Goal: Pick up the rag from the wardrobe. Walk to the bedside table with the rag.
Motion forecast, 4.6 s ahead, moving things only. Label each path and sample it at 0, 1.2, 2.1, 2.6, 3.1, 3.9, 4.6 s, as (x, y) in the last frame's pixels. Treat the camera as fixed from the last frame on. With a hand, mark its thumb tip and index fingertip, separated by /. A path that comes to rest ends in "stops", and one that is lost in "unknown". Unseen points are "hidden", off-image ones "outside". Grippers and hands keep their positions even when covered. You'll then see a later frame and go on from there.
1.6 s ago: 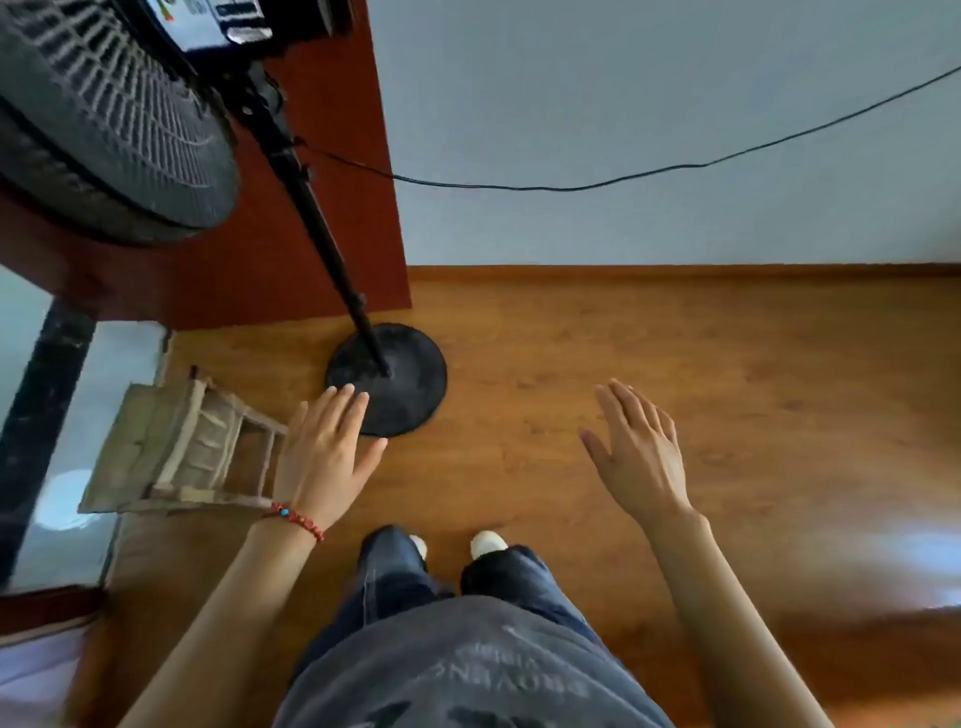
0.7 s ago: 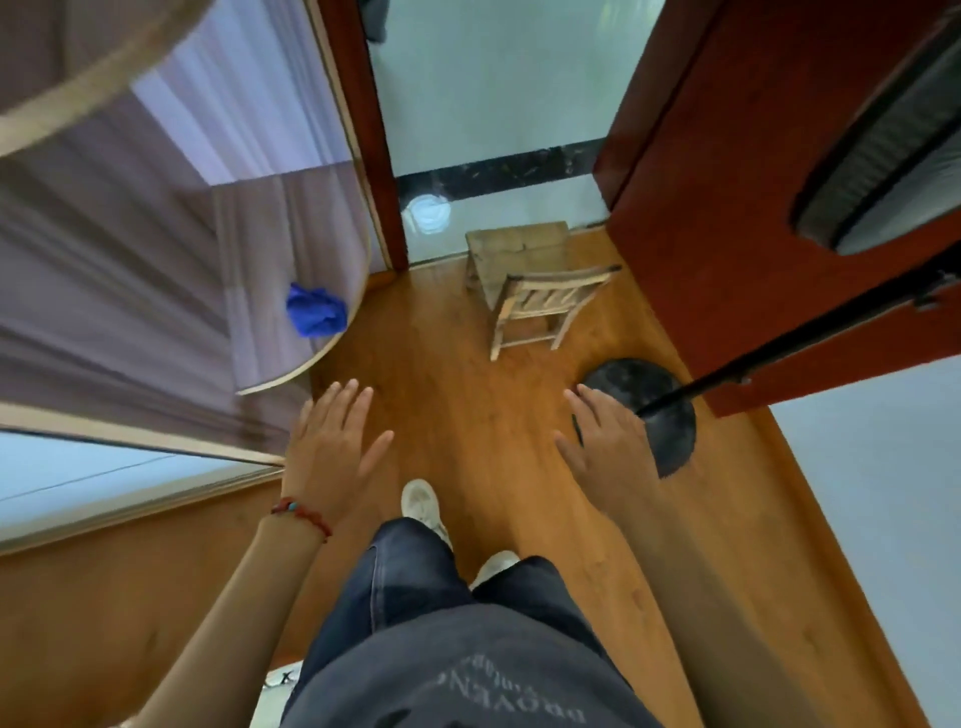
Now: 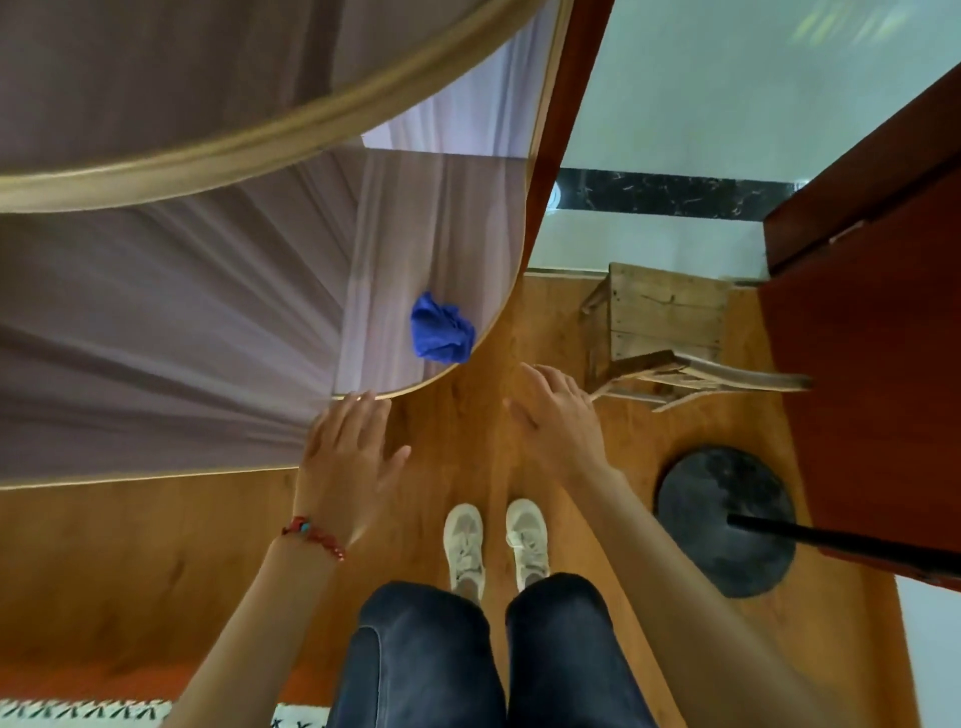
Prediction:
blue rag: (440, 330) (445, 354) (733, 670) outside outside outside hidden
left hand: (406, 428)/(375, 417) (382, 439)/(358, 431) (577, 556)/(542, 510) outside outside outside unknown
right hand: (508, 396)/(519, 362) (443, 346)/(456, 342) (746, 661)/(763, 637) outside outside outside unknown

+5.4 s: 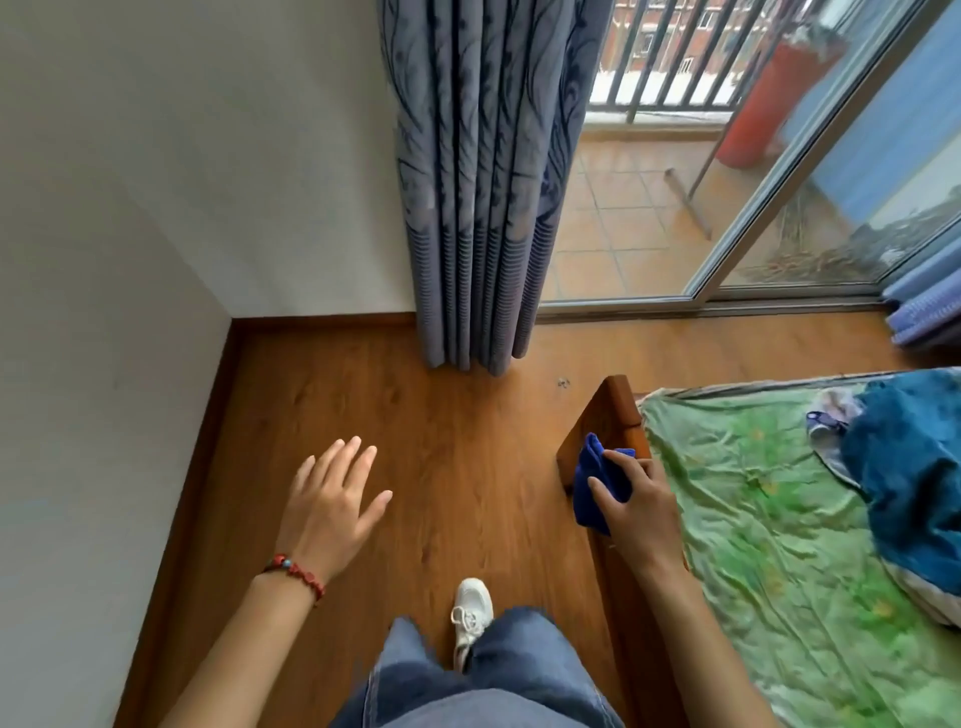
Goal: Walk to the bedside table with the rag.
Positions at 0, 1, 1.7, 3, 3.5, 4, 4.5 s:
blue rag: (601, 482) (665, 277) (820, 278) outside outside outside outside
left hand: (391, 475)/(364, 474) (564, 219)/(559, 216) (760, 176)/(739, 191) outside outside outside outside
right hand: (591, 480)/(609, 451) (661, 271)/(679, 268) (818, 271)/(839, 277) outside outside outside outside

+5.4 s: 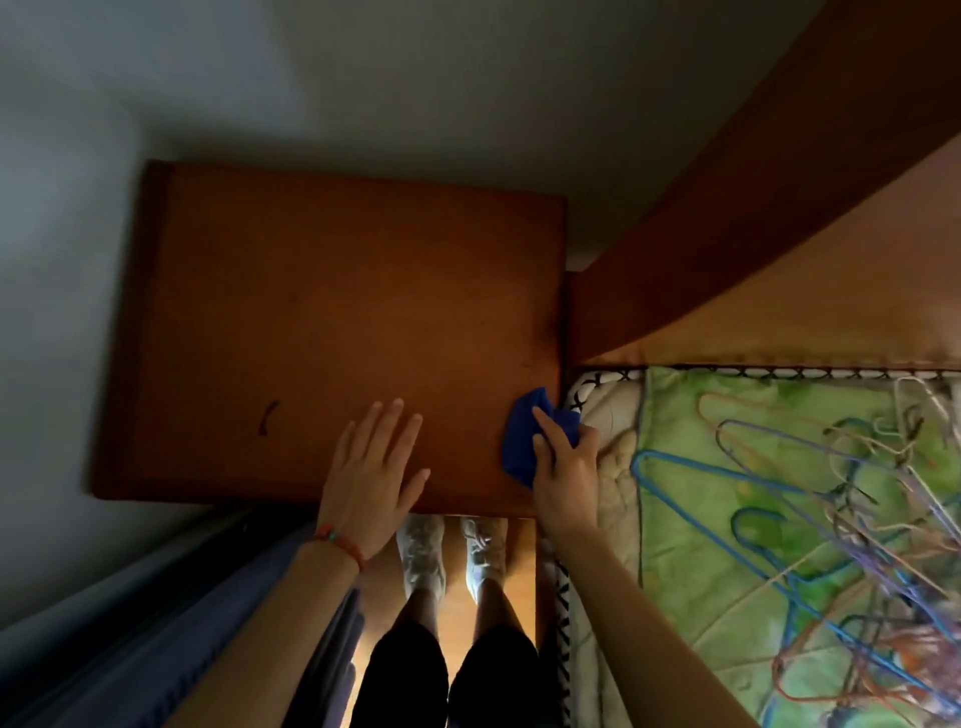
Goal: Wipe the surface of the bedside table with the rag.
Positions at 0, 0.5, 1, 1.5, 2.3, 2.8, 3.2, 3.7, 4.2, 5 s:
blue rag: (536, 435) (526, 469) (536, 480) (539, 438) (525, 375) (517, 311) (527, 281) (527, 237) (534, 212) (481, 205)
left hand: (429, 454)/(410, 419) (426, 460)/(411, 422) (420, 473)/(413, 420) (419, 472)/(411, 421) (434, 422)/(425, 378) (437, 417)/(427, 379) (438, 376)/(425, 332) (436, 356)/(425, 315) stops
right hand: (543, 431)/(541, 404) (499, 472)/(529, 451) (513, 467)/(549, 463) (517, 429)/(551, 424) (508, 368)/(536, 355) (496, 308)/(529, 300) (511, 274)/(542, 266) (509, 228)/(545, 218) (514, 202)/(547, 196) (458, 206)/(492, 187)

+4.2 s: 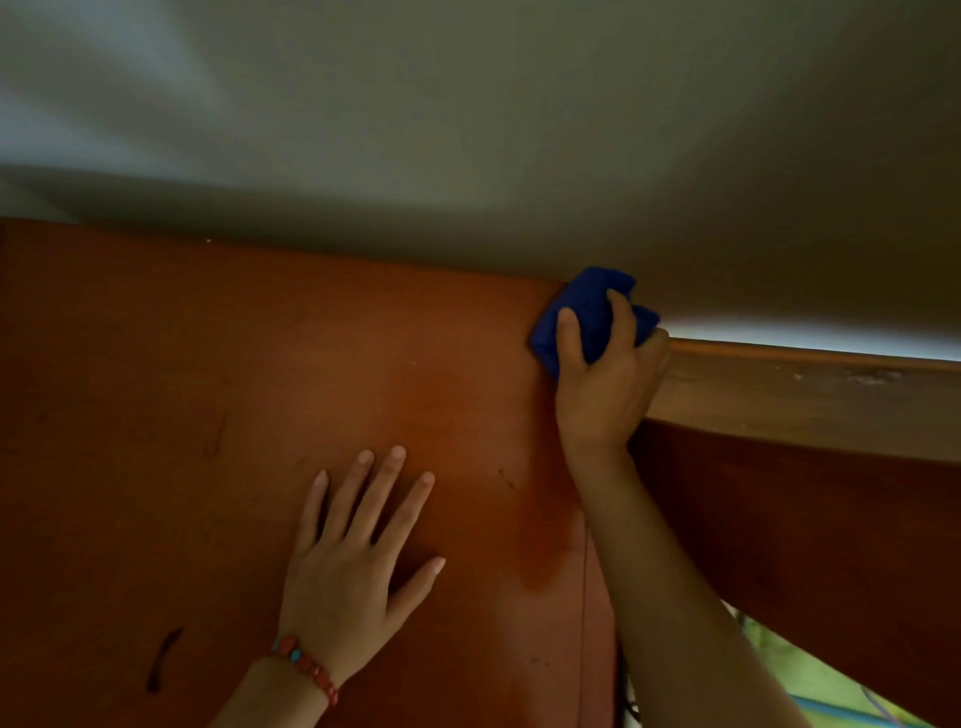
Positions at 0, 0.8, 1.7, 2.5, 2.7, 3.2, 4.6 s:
blue rag: (589, 320) (513, 307) (519, 404) (508, 612) (506, 626) (447, 699) (457, 507)
left hand: (444, 548)/(427, 467) (441, 549)/(427, 469) (389, 617)/(368, 532) (381, 717)/(370, 629) (379, 713)/(368, 631) outside/(330, 661) (346, 633)/(325, 553)
right hand: (564, 308)/(605, 294) (482, 312)/(527, 277) (485, 407)/(532, 366) (469, 619)/(514, 563) (468, 646)/(515, 584) (412, 715)/(460, 656) (420, 510)/(466, 465)

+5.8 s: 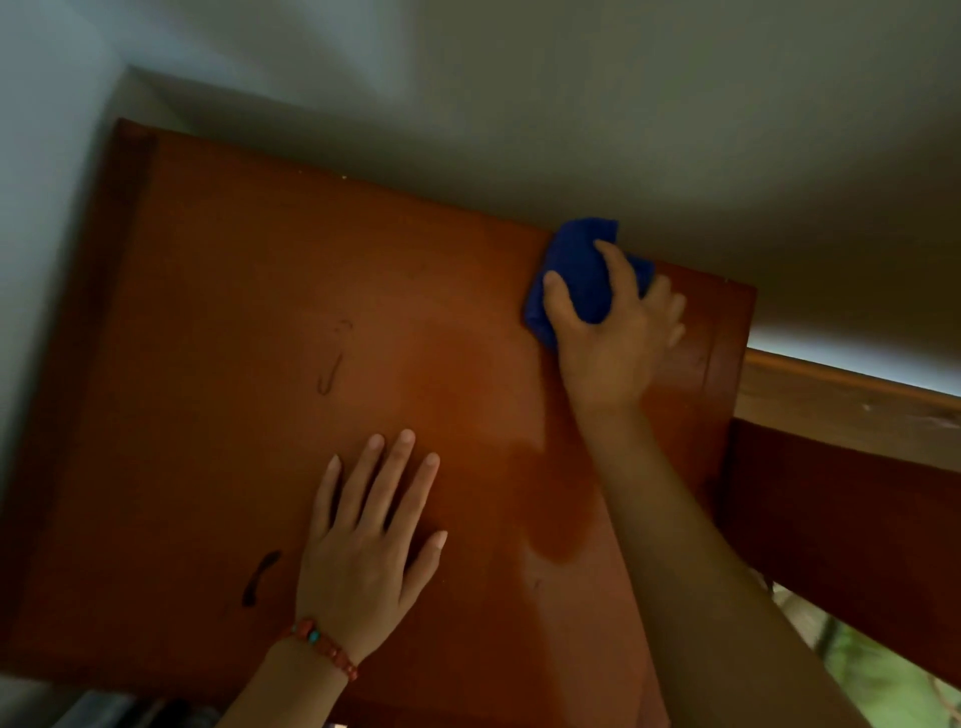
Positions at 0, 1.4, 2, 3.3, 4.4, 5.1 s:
blue rag: (581, 279) (494, 411) (449, 629) (388, 646) (428, 373) (381, 206)
left hand: (444, 516)/(429, 445) (387, 582)/(375, 507) (331, 638)/(317, 561) (269, 664)/(257, 589) (346, 520)/(326, 450) (350, 469)/(331, 406)
right hand: (550, 272)/(600, 244) (455, 420)/(508, 376) (411, 635)/(460, 586) (349, 649)/(404, 601) (389, 376)/(439, 332) (340, 211)/(392, 167)

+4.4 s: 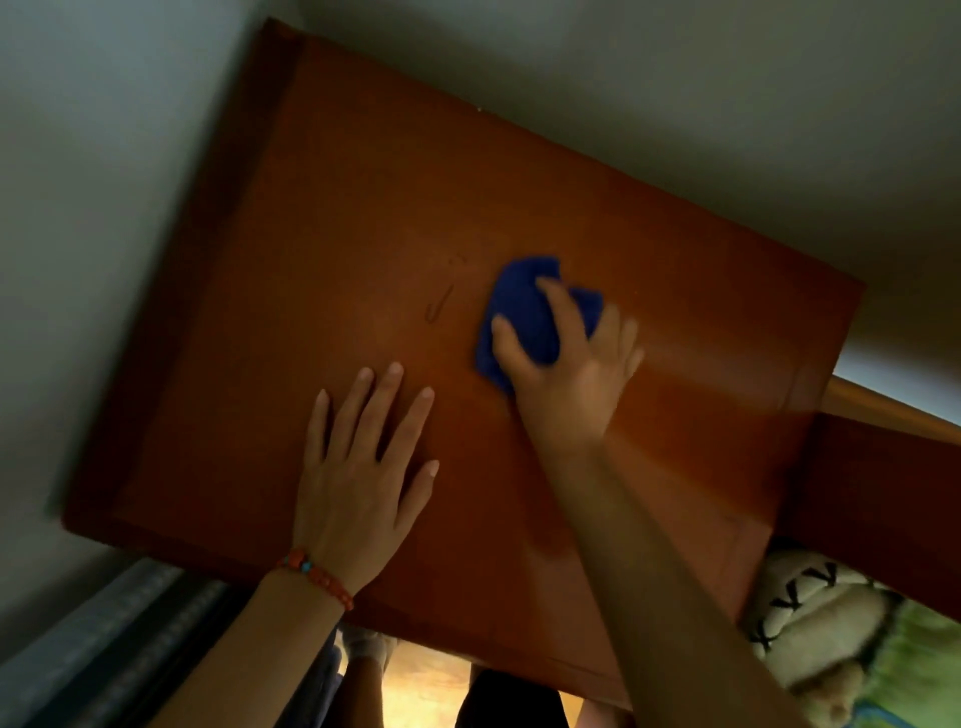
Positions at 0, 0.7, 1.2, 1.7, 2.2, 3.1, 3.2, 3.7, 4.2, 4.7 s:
blue rag: (533, 318) (512, 145) (506, 160) (474, 192) (461, 302) (422, 419) (399, 501) (377, 531) (337, 545) (306, 527)
left hand: (436, 447)/(423, 379) (445, 399)/(431, 338) (439, 400)/(422, 344) (372, 472)/(348, 414) (372, 477)/(349, 415) (281, 530)/(274, 456) (283, 529)/(275, 458) (256, 552)/(253, 478) (191, 580)/(186, 511) (211, 561)/(203, 494)
right hand: (500, 314)/(546, 281) (477, 142)/(526, 108) (469, 157)/(518, 125) (432, 201)/(479, 159) (425, 308)/(474, 268) (383, 425)/(442, 387) (358, 503)/(412, 465) (336, 533)/(393, 494) (293, 550)/(355, 508) (261, 528)/(323, 480)

